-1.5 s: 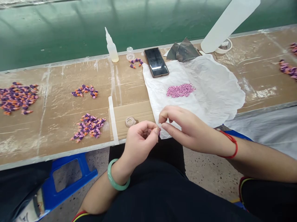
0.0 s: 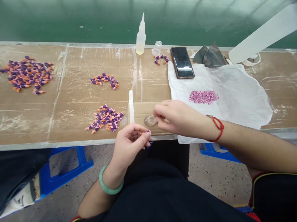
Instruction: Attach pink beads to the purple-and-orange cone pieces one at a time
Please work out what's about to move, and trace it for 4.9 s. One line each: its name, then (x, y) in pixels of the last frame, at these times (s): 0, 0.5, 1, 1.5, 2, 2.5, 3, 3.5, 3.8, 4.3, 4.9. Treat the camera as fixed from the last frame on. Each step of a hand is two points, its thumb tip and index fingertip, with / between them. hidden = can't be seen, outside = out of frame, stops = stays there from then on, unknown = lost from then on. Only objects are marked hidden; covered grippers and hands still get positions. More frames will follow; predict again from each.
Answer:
purple-and-orange cone piece: (148, 132) (155, 133) (159, 135) (161, 135) (154, 133) hidden hidden hidden hidden hidden hidden
purple-and-orange cone piece: hidden hidden hidden hidden hidden hidden hidden (118, 99) (136, 118) (162, 140) (199, 132)
small pink bead: (154, 118) (160, 132) (163, 135) (164, 135) (159, 133) hidden hidden hidden hidden hidden hidden
left hand: (153, 134)/(148, 134) (160, 138)/(153, 135) (165, 140)/(157, 137) (170, 140)/(159, 137) (157, 133)/(152, 133) (110, 93)/(111, 91) (113, 83)/(114, 83) (116, 98)/(115, 99) (136, 121)/(135, 120) (158, 137)/(162, 141) (200, 130)/(199, 136)
right hand: (158, 119)/(164, 122) (162, 133)/(167, 137) (165, 136)/(171, 141) (168, 135)/(172, 143) (173, 123)/(171, 129) (190, 106)/(185, 111) (210, 101)/(202, 106) (203, 101)/(200, 103) (199, 100)/(197, 104) (196, 100)/(195, 105) (212, 120)/(216, 126)

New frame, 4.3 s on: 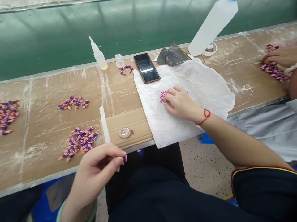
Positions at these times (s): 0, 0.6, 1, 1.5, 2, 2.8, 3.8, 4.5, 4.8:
purple-and-orange cone piece: (124, 158) (157, 141) (159, 144) (156, 149) (157, 160) (142, 164) (108, 154) (107, 153) (101, 158)
small pink bead: hidden (163, 128) (160, 139) (158, 144) (156, 151) (154, 162) (126, 134) (121, 131) (113, 149)
left hand: (121, 156)/(124, 159) (157, 138)/(158, 145) (160, 140)/(160, 148) (154, 145)/(154, 153) (161, 153)/(155, 160) (147, 162)/(148, 176) (113, 157)/(111, 154) (112, 156)/(109, 154) (106, 161)/(101, 158)
right hand: (165, 102)/(166, 107) (163, 127)/(169, 132) (164, 136)/(165, 147) (162, 142)/(165, 152) (165, 156)/(162, 158) (158, 160)/(164, 171) (132, 134)/(136, 135) (126, 132)/(132, 133) (114, 149)/(119, 151)

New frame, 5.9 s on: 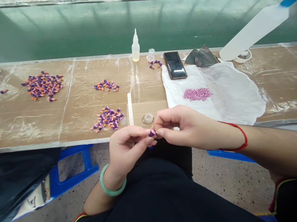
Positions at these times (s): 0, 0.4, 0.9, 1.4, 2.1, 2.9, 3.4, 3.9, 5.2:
purple-and-orange cone piece: (152, 133) (153, 135) (155, 132) (130, 119) hidden hidden hidden hidden hidden
small pink bead: hidden hidden hidden hidden hidden (191, 114) (189, 121) (187, 126) hidden
left hand: (153, 139)/(151, 134) (154, 139)/(154, 136) (156, 138)/(158, 132) (131, 120)/(133, 120) (124, 109)/(122, 109) (181, 119)/(186, 122) (184, 121)/(188, 128) (182, 128)/(185, 132) (114, 89)/(115, 88)
right hand: (158, 134)/(161, 138) (159, 136)/(162, 142) (169, 124)/(163, 131) (202, 101)/(196, 104) (193, 97)/(192, 102) (189, 112)/(193, 116) (192, 116)/(195, 125) (188, 129)/(194, 134) (185, 116)/(189, 121)

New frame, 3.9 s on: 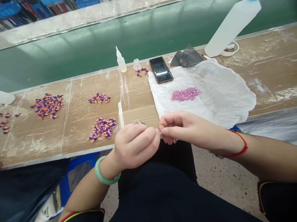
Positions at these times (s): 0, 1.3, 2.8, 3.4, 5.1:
small pink bead: (161, 132) hidden hidden (125, 135) (129, 137)
left hand: (155, 134)/(159, 137) (106, 101)/(108, 99) (123, 134)/(119, 136) (118, 140)/(118, 140) (126, 140)/(122, 141)
right hand: (161, 134)/(167, 139) (166, 120)/(168, 125) (141, 122)/(143, 122) (125, 138)/(131, 139) (129, 138)/(135, 142)

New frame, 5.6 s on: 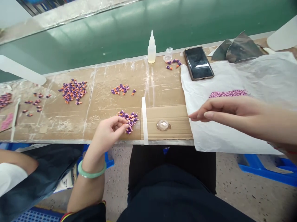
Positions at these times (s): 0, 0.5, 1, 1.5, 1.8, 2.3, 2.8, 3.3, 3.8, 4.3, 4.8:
purple-and-orange cone piece: (134, 93) (134, 93) (136, 87) (143, 106) (162, 146) (176, 152) (189, 150) (192, 148) (195, 146) (199, 143) (153, 141)
small pink bead: hidden hidden hidden hidden hidden hidden hidden (223, 136) (220, 137) (204, 139) (165, 121)
left hand: (130, 126)/(127, 128) (134, 93)/(133, 93) (140, 87)/(138, 90) (150, 109)/(145, 107) (175, 135)/(161, 144) (188, 144)/(174, 151) (196, 144)/(194, 151) (220, 136)/(220, 142) (216, 138)/(212, 145) (203, 140)/(198, 147) (160, 143)/(155, 144)

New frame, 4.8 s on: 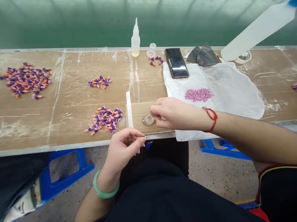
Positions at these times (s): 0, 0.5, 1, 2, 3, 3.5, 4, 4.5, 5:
purple-and-orange cone piece: (141, 138) (140, 133) (148, 138) (152, 139) hidden hidden hidden hidden hidden
purple-and-orange cone piece: hidden hidden hidden hidden hidden hidden (137, 118) (169, 143) (194, 137)
small pink bead: (151, 116) (150, 118) (153, 136) (155, 138) hidden hidden hidden hidden hidden
small pink bead: hidden hidden hidden hidden hidden hidden hidden (195, 106) (196, 118)
left hand: (148, 138)/(143, 140) (145, 134)/(139, 135) (152, 142)/(145, 139) (159, 143)/(150, 142) (101, 89)/(99, 92) (104, 86)/(106, 86) (140, 112)/(136, 119) (171, 138)/(168, 145) (201, 133)/(199, 121)
right hand: (158, 117)/(162, 120) (152, 120)/(160, 122) (155, 136)/(161, 141) (160, 137)/(170, 147) unknown

